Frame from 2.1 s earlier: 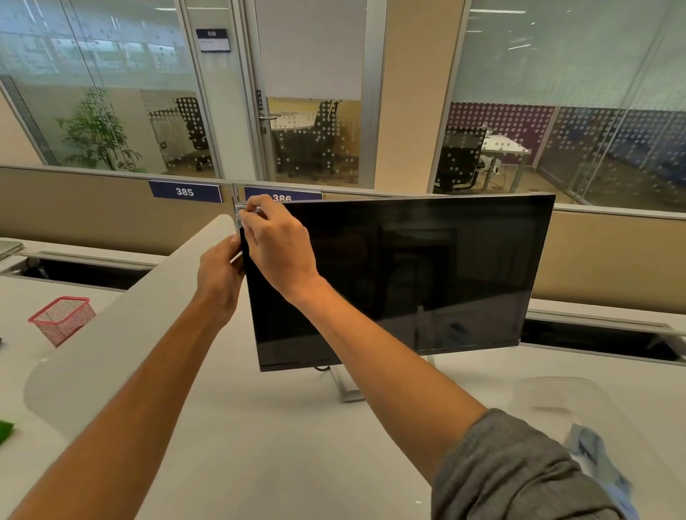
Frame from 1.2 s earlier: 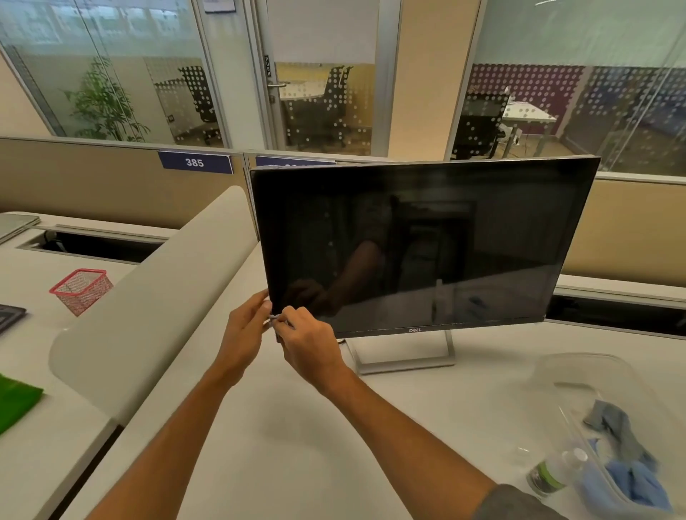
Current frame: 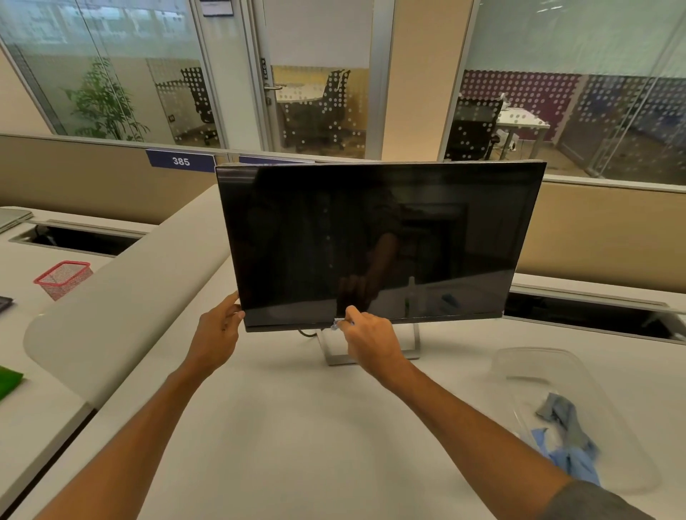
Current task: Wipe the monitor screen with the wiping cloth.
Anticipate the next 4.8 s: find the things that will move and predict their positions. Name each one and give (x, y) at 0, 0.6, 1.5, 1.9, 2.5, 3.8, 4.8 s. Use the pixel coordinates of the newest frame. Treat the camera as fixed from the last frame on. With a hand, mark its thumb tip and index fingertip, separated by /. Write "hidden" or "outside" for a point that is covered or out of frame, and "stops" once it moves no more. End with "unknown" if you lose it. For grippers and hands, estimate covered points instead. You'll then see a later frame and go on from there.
small light blue wiping cloth: (339, 323) (423, 319) (477, 311) (336, 318) (359, 322) (286, 323) (389, 320)
right hand: (348, 348)/(346, 332) (435, 346)/(426, 328) (472, 313)/(474, 313) (345, 332)/(342, 321) (366, 357)/(368, 337) (283, 345)/(289, 343) (399, 337)/(394, 327)

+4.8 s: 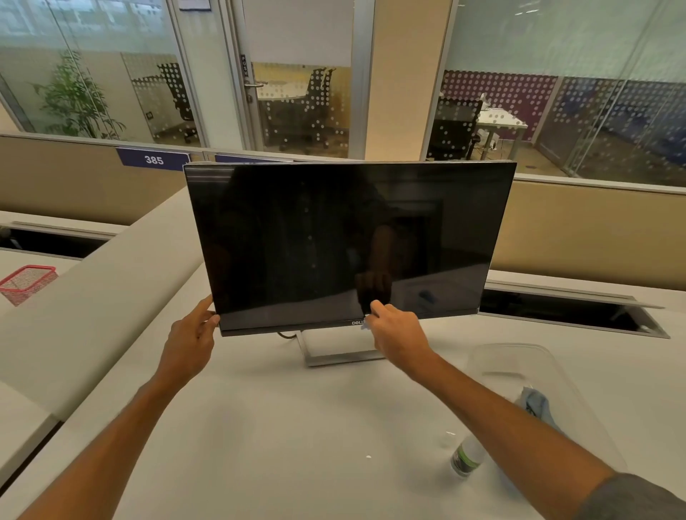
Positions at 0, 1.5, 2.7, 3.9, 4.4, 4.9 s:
small light blue wiping cloth: (368, 321) (385, 174) (338, 185) (262, 232) (268, 202) (231, 283)
left hand: (212, 318)/(213, 294) (204, 259)/(203, 238) (205, 263)/(202, 239) (206, 266)/(202, 240) (207, 269)/(201, 239) (207, 272)/(201, 240)
right hand: (377, 337)/(372, 327) (388, 179)/(391, 158) (344, 195)/(343, 173) (270, 243)/(268, 233) (281, 208)/(277, 194) (233, 281)/(227, 271)

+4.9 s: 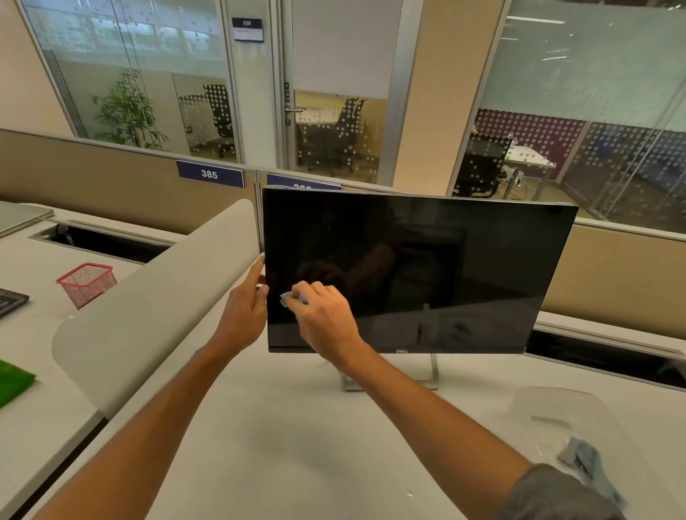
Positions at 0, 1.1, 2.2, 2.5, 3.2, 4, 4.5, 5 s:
small light blue wiping cloth: (288, 299) (274, 342) (299, 194) (357, 197) (480, 206) (575, 216) (561, 220) (468, 217)
left hand: (266, 286)/(262, 255) (260, 279)/(265, 257) (281, 213)/(290, 182) (301, 218)/(307, 181) (378, 210)/(394, 186) (373, 219)/(397, 186) (286, 189)/(289, 178) (286, 188)/(293, 177)
right hand: (292, 298)/(286, 287) (278, 353)/(275, 343) (313, 200)/(315, 199) (366, 202)/(367, 199) (491, 211)/(492, 207) (576, 214)/(579, 208) (556, 221)/(567, 210) (460, 222)/(465, 214)

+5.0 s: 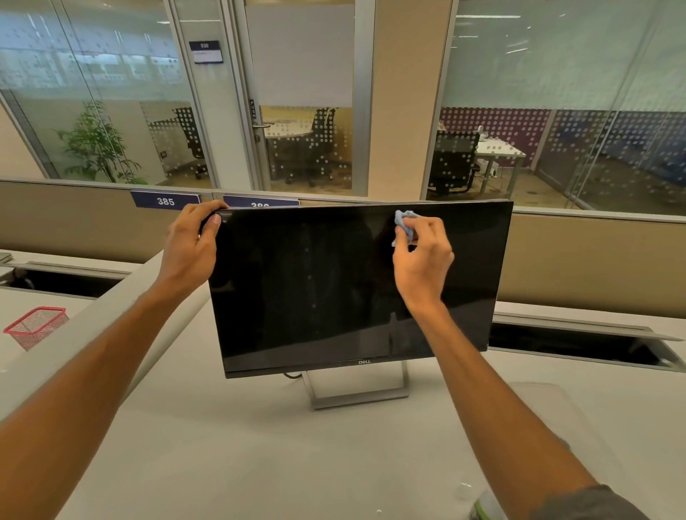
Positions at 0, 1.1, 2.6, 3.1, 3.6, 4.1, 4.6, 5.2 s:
small light blue wiping cloth: (405, 223) (233, 216) (253, 327) (279, 222) (252, 273) (304, 245) (301, 284) (403, 219)
left hand: (215, 214)/(224, 202) (196, 229)/(202, 199) (225, 242)/(246, 205) (216, 241)/(246, 204) (221, 242)/(247, 203) (243, 241)/(259, 201) (277, 238)/(298, 200) (289, 236)/(305, 199)
right hand: (397, 229)/(402, 221) (243, 230)/(237, 210) (266, 326)/(265, 320) (294, 229)/(294, 213) (270, 273)/(265, 263) (316, 251)/(307, 239) (320, 287)/(313, 278) (403, 230)/(400, 217)

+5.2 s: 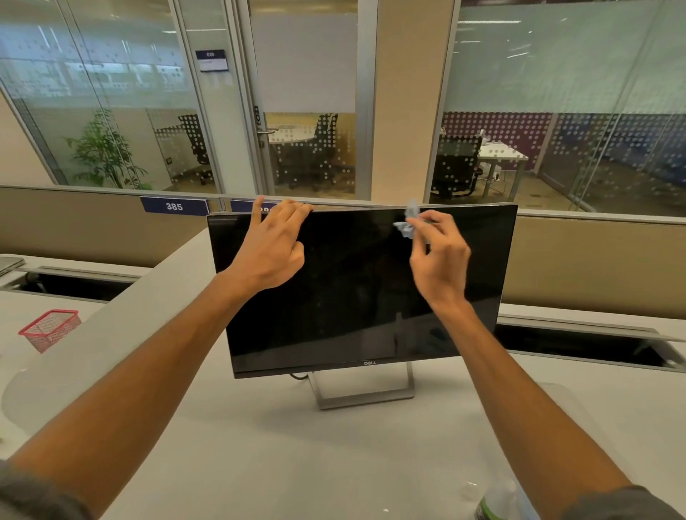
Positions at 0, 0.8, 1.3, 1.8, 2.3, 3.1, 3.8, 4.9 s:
small light blue wiping cloth: (408, 222) (492, 209) (457, 238) (356, 326) (421, 239) (459, 266) (515, 218) (487, 341)
left hand: (298, 239)/(313, 203) (331, 236)/(345, 202) (352, 236)/(369, 202) (355, 234)/(376, 202) (376, 231)/(394, 202) (391, 235)/(411, 200) (390, 237)/(413, 200) (393, 254)/(416, 204)
right hand: (409, 233)/(405, 220) (492, 212)/(496, 204) (448, 245)/(447, 240) (355, 329)/(346, 316) (412, 247)/(411, 239) (447, 271)/(449, 265) (505, 226)/(508, 216) (475, 341)/(478, 333)

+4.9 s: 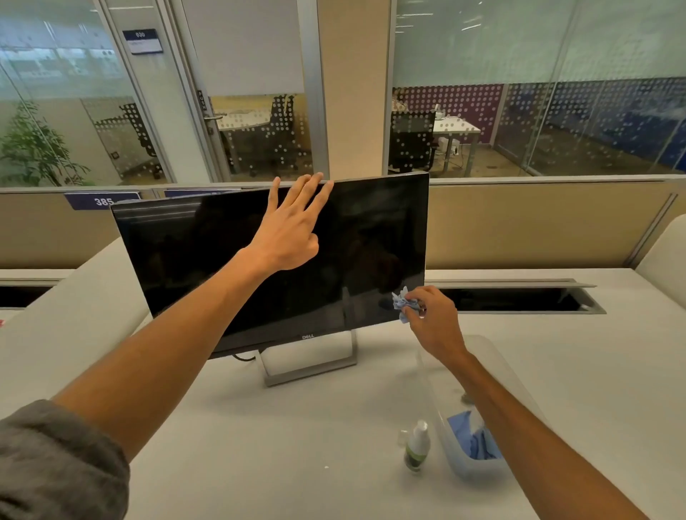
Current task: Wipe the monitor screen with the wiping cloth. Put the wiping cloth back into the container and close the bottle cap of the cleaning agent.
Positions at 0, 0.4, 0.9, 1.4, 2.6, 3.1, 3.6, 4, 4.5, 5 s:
small light blue wiping cloth: (405, 305) (452, 336) (450, 389) (454, 397) stops
white spray bottle with green label: (417, 445) (417, 445) (417, 445) (417, 445) (427, 445) (409, 434) (430, 439) (451, 426) (478, 366) (471, 369)
small clear bottle cap: (403, 437) (403, 437) (403, 437) (403, 437) (385, 394) (396, 400) (422, 401) (446, 381) (493, 332) (480, 344)
left hand: (311, 231)/(328, 179) (349, 308)/(359, 274) (372, 411)/(376, 380) (390, 453)/(396, 425) (384, 392)/(388, 385) (397, 398)/(399, 388) (420, 405)/(420, 392) (424, 402)/(416, 385) (375, 450)/(359, 411) (369, 464)/(347, 415)
right hand: (403, 307)/(406, 299) (452, 335)/(454, 325) (453, 364)/(461, 362) (443, 400)/(442, 392) (428, 412)/(420, 408) (412, 408)/(391, 428) (417, 387)/(418, 433) (443, 371)/(437, 406) (478, 339)/(480, 339) (463, 345)/(479, 344)

